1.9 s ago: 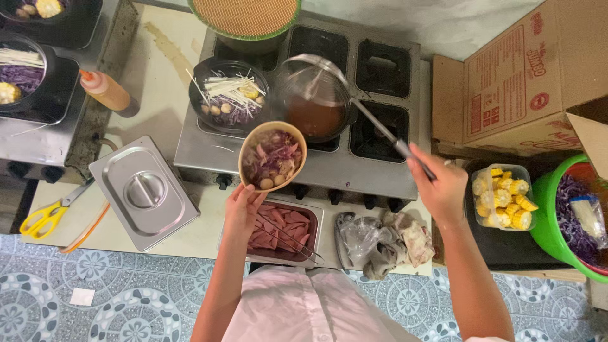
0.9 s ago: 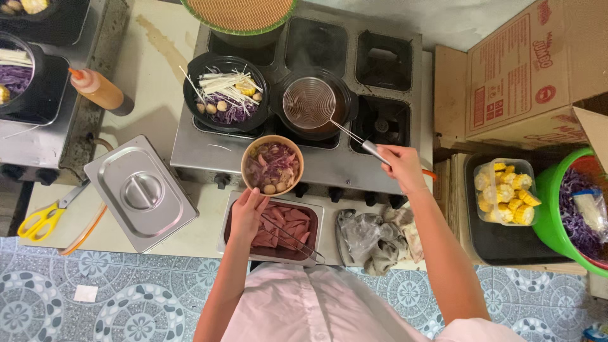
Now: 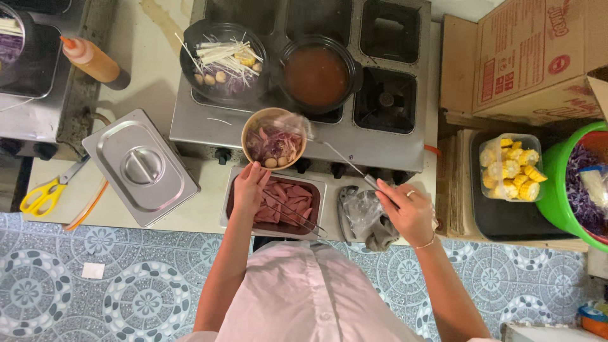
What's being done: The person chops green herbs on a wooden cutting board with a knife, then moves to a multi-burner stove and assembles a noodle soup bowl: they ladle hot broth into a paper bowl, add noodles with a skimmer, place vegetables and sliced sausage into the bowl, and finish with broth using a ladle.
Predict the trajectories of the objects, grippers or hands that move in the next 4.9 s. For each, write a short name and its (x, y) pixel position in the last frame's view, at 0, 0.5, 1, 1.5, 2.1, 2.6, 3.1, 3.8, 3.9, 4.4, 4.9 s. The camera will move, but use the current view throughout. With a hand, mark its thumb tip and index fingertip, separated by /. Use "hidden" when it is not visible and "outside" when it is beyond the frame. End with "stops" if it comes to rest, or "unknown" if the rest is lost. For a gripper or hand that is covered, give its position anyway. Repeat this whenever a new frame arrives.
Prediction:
wire skimmer: (302, 132) (310, 142) (317, 70) (337, 67) (319, 81) (305, 99) (299, 127) (330, 58) (325, 57) (323, 81) (317, 93)
right hand: (379, 192)/(381, 181) (380, 202)/(382, 192) (360, 131)/(364, 121) (394, 123)/(395, 112) (367, 119)/(367, 119) (377, 169)/(380, 156) (374, 189)/(376, 178) (392, 101)/(380, 87) (383, 90)/(376, 77) (393, 95)/(392, 92) (400, 153)/(402, 140)

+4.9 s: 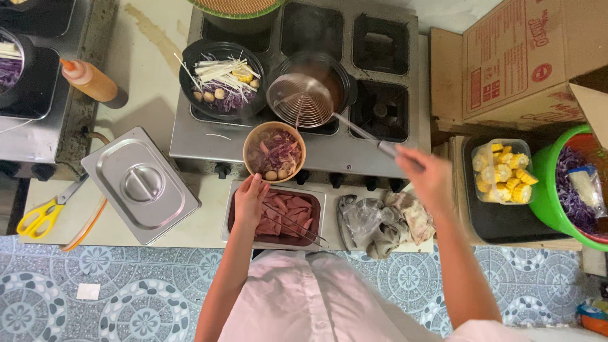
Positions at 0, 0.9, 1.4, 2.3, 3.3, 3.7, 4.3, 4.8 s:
brown paper bowl: (275, 152) (277, 153) (282, 155) (290, 153) stops
wire skimmer: (313, 105) (295, 158) (318, 163) (557, 185) hidden hidden hidden hidden
metal tongs: (295, 225) (295, 225) (295, 225) hidden (282, 215) (344, 178) (316, 146) (301, 157)
left hand: (256, 176)/(260, 171) (260, 175)/(264, 172) (265, 180)/(268, 179) (250, 167)/(255, 159) (244, 199)/(247, 193) (245, 185)/(246, 177) (277, 182)/(267, 170) (275, 183)/(264, 171)
right hand: (396, 162)/(398, 149) (367, 225)/(369, 214) (372, 232)/(375, 223) (558, 227)/(550, 226) (308, 234)/(301, 218) (390, 200)/(365, 179) (339, 153)/(330, 144) (313, 160)/(316, 151)

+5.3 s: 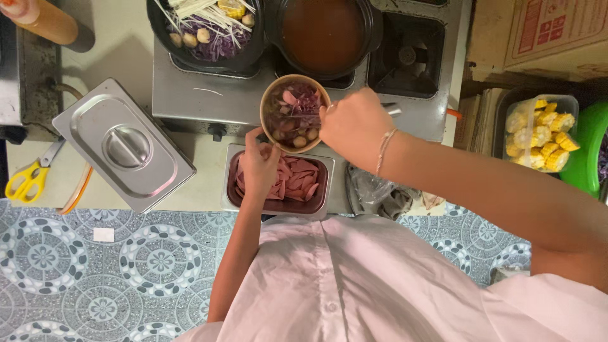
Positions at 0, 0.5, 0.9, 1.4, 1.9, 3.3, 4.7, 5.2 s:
metal tongs: (313, 116) (317, 39) (315, 104) (304, 104) (317, 99) (339, 90) (351, 100) (351, 117)
yellow corn cob piece: hidden hidden hidden hidden hidden (287, 112) (283, 93) (283, 94)
right hand: (341, 128)/(328, 110) (302, 99)/(298, 84) (348, 71)/(349, 76) (340, 90)/(339, 82) (348, 72)/(337, 81) (383, 83)/(361, 75) (389, 117)/(375, 99) (394, 135)/(373, 114)

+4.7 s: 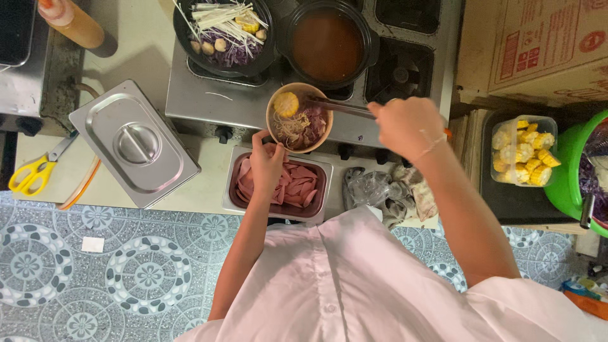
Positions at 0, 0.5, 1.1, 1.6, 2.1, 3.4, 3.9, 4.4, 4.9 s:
metal tongs: (350, 108) (350, 123) (349, 139) (347, 107) (343, 128) (345, 116) (335, 127) (330, 132) (345, 98)
right hand: (384, 127)/(372, 110) (389, 142)/(369, 123) (379, 146)/(358, 133) (386, 114)/(364, 104) (375, 131)/(361, 124) (393, 129)/(367, 113) (375, 134)/(354, 124) (352, 127)/(359, 129) (391, 112)/(364, 89)

